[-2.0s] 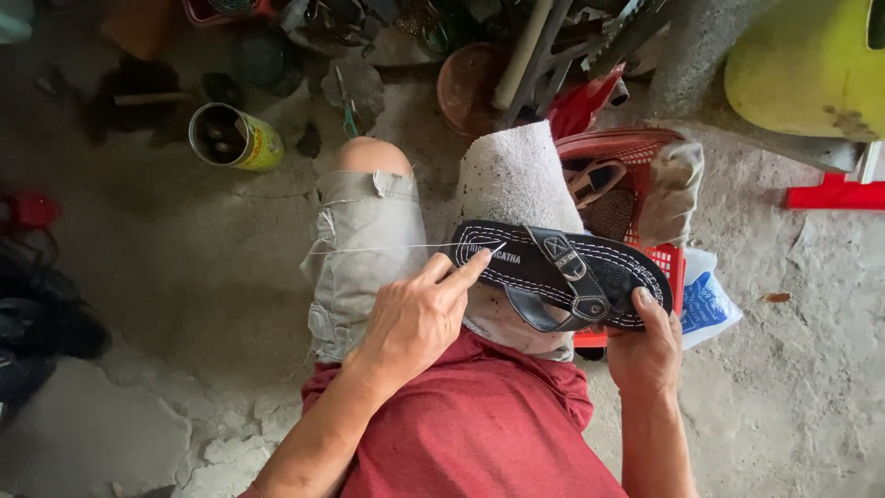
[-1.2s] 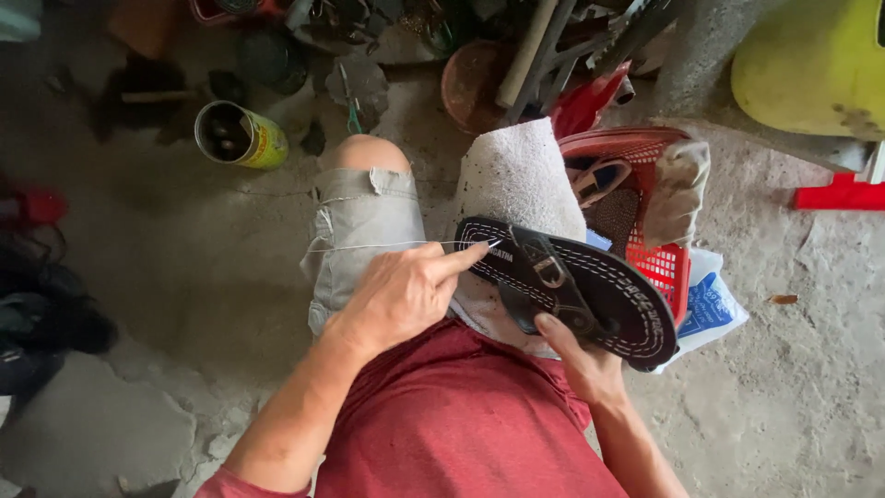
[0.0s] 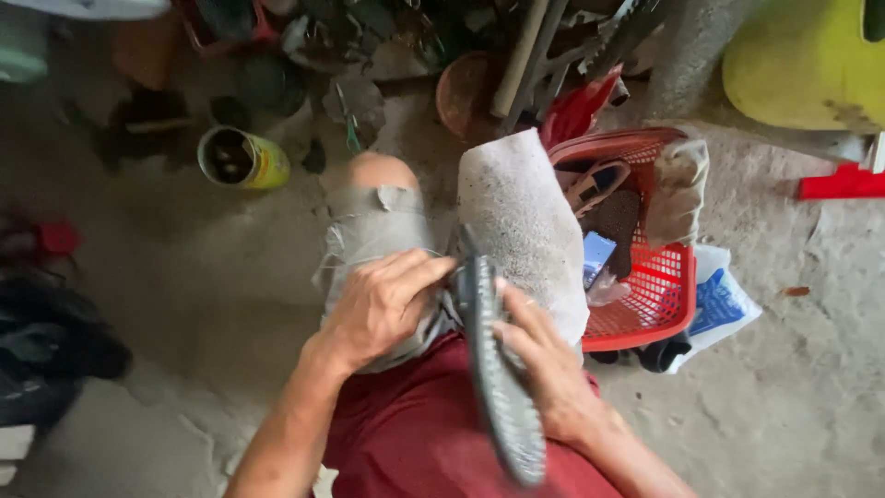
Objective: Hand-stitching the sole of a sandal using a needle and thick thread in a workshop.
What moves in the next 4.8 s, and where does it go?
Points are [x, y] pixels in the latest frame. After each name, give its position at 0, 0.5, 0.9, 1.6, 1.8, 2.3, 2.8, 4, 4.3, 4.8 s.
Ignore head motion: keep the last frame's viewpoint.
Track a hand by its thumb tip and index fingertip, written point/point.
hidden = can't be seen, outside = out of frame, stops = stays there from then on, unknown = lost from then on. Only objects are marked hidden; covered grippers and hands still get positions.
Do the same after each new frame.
black sandal with white stitching: [489, 353] [460, 342] [460, 341] [470, 334] [478, 329] [483, 309] [480, 318] [496, 304] stops
stitching needle (awl): hidden hidden hidden [435, 269] [447, 261] [454, 251] [438, 262] [464, 250] [456, 261] [439, 282]
thick white thread: [442, 261] [510, 259] [462, 278] [471, 273] [474, 250] [483, 246] [425, 255] [470, 245] [464, 255] [449, 273]
left hand: [447, 281]/[459, 263] [419, 272]/[432, 271] [415, 274]/[426, 273] [423, 271]/[432, 272] [429, 266]/[439, 267] [441, 255]/[445, 254] [427, 273]/[375, 278] [440, 244]/[451, 229] [451, 277]/[447, 284] [437, 300]/[421, 331]
right hand: [494, 369]/[493, 326] [593, 261]/[601, 247] [483, 309]/[473, 301] [499, 305]/[487, 299] [483, 276]/[472, 261] [492, 274]/[482, 228] [486, 273]/[477, 229] [535, 346]/[523, 303] [526, 340]/[516, 301] [525, 328]/[511, 315]

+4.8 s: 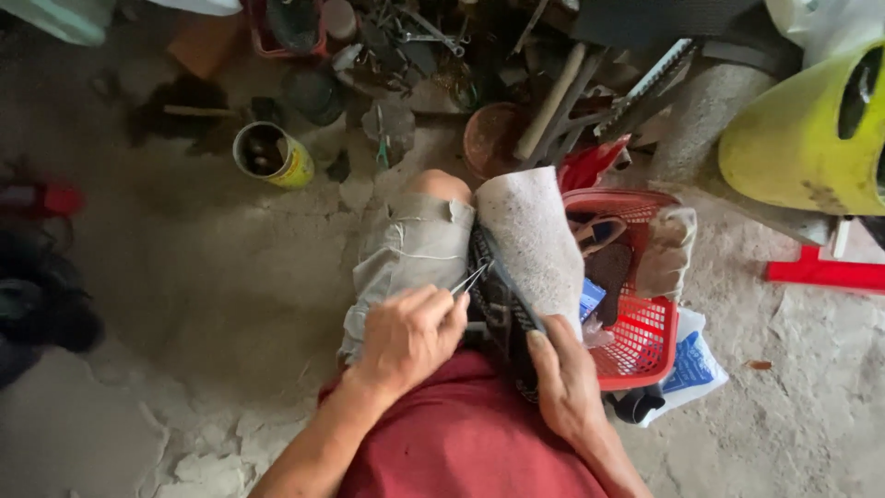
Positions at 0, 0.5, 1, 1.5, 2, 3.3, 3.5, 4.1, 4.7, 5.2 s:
black sandal with white stitching: [507, 311] [524, 319] [522, 321] [497, 303] [487, 312] [487, 312] [490, 297] [533, 313] stops
stitching needle (awl): [466, 282] [495, 279] [485, 291] [380, 296] [168, 299] [468, 288] [473, 277] [513, 273] [524, 273] [521, 273]
thick white thread: [473, 278] [427, 240] [484, 258] [449, 267] [324, 277] [508, 277] [507, 274] [459, 252] stops
left hand: [463, 298]/[442, 326] [459, 265]/[472, 242] [450, 276]/[465, 248] [411, 300]/[418, 300] [165, 305]/[168, 295] [455, 274]/[469, 263] [462, 272]/[470, 260] [476, 307]/[500, 278] [492, 305]/[517, 286] [488, 303]/[511, 286]
right hand: [537, 336]/[522, 327] [572, 344]/[552, 337] [578, 343]/[560, 354] [531, 338]/[521, 318] [685, 293]/[697, 277] [542, 342]/[550, 332] [504, 362]/[514, 312] [594, 337]/[580, 315] [595, 335]/[583, 312] [593, 344]/[581, 312]

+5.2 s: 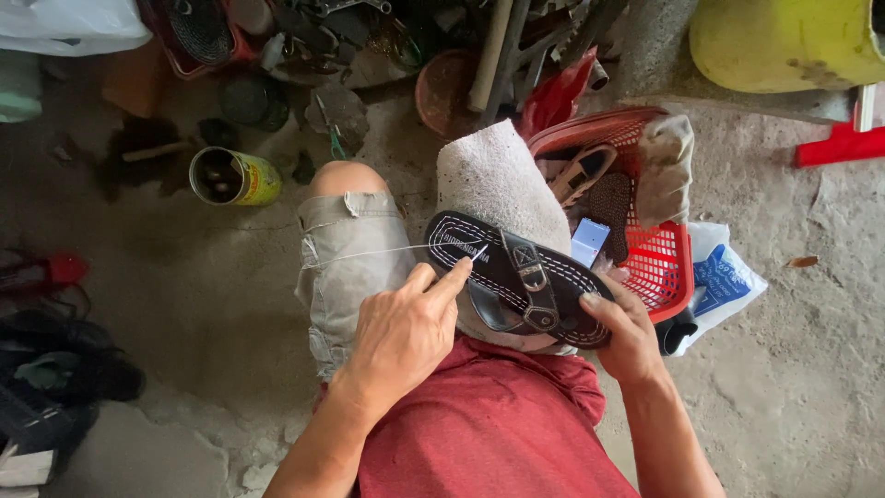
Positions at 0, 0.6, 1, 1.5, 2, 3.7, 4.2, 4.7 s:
black sandal with white stitching: [520, 279] [476, 314] [445, 317] [452, 311] [433, 332] hidden hidden [419, 317]
thick white thread: [394, 250] [544, 306] [482, 242] [487, 234] [466, 257] hidden hidden hidden
left hand: [447, 296]/[472, 269] [401, 287]/[430, 254] [384, 276]/[408, 266] [397, 262]/[416, 264] [393, 281]/[404, 272] unknown
right hand: [579, 308]/[563, 273] [468, 338]/[479, 273] [443, 361]/[445, 281] [453, 353]/[449, 275] [481, 306]/[473, 285] unknown

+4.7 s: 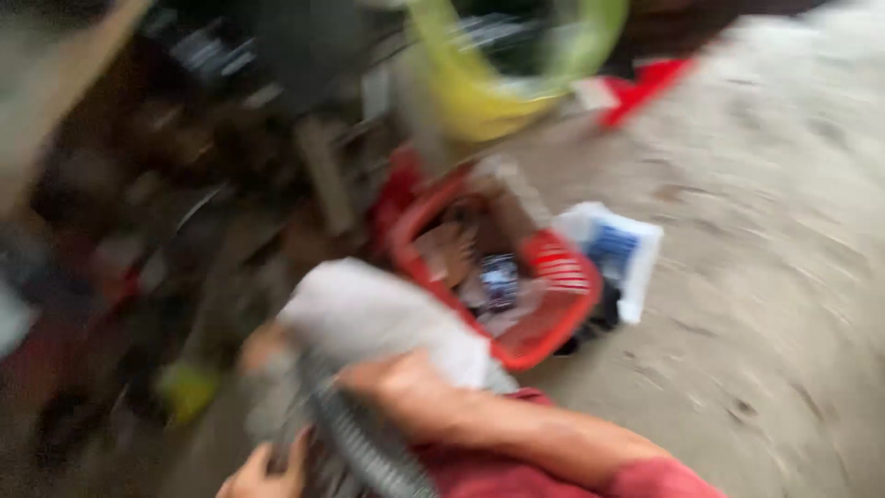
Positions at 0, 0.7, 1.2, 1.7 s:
black sandal with white stitching: [353, 436] [337, 429] [372, 407] [377, 397]
thick white thread: hidden [290, 392] [320, 402] [348, 366]
left hand: [312, 431]/[280, 480] [292, 419]/[303, 397] [334, 424]/[341, 453] [336, 372]/[331, 380]
right hand: [359, 405]/[341, 392] [383, 401]/[395, 404] [384, 410]/[375, 384] [404, 390]/[439, 403]

